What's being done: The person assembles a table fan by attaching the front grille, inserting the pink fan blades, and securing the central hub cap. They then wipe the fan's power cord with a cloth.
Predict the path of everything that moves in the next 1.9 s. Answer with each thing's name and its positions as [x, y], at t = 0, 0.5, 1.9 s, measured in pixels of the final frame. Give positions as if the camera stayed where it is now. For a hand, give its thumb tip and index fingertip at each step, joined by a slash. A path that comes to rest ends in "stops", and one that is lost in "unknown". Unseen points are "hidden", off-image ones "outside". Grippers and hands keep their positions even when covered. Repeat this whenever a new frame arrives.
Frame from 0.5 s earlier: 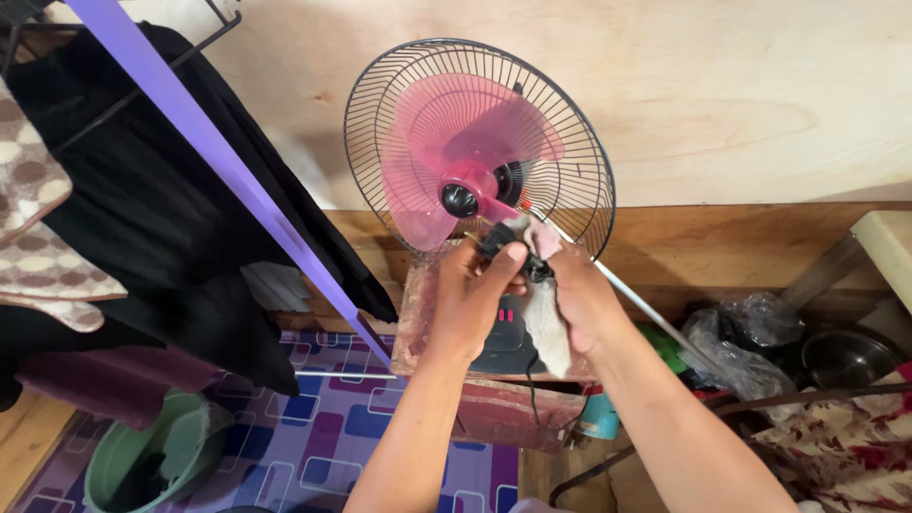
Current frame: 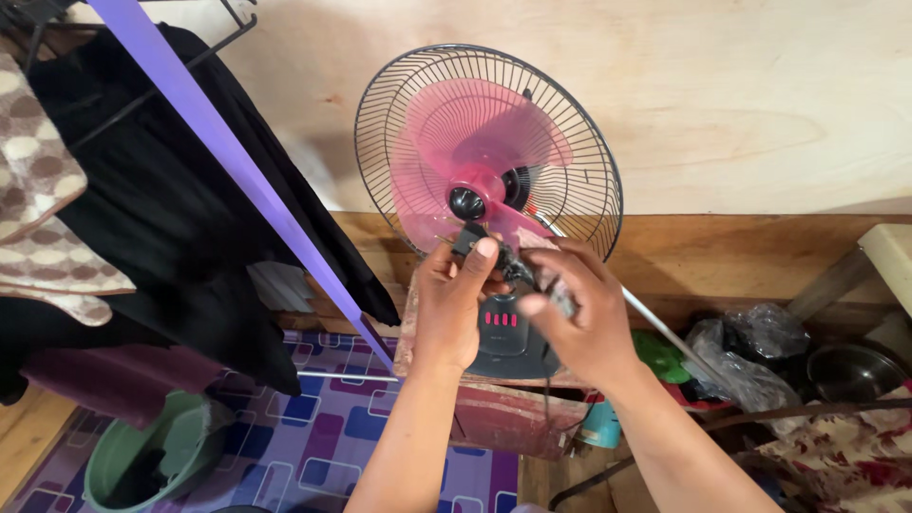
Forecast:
black power cord with plug: [487, 251] [509, 257] [526, 246]
dirty white cloth: [556, 289] [546, 325] hidden
left hand: [488, 244]/[493, 244] [492, 250]/[515, 260] [524, 281]/[520, 262]
right hand: [533, 290]/[536, 261] [552, 279]/[541, 272] [552, 293]/[561, 275]

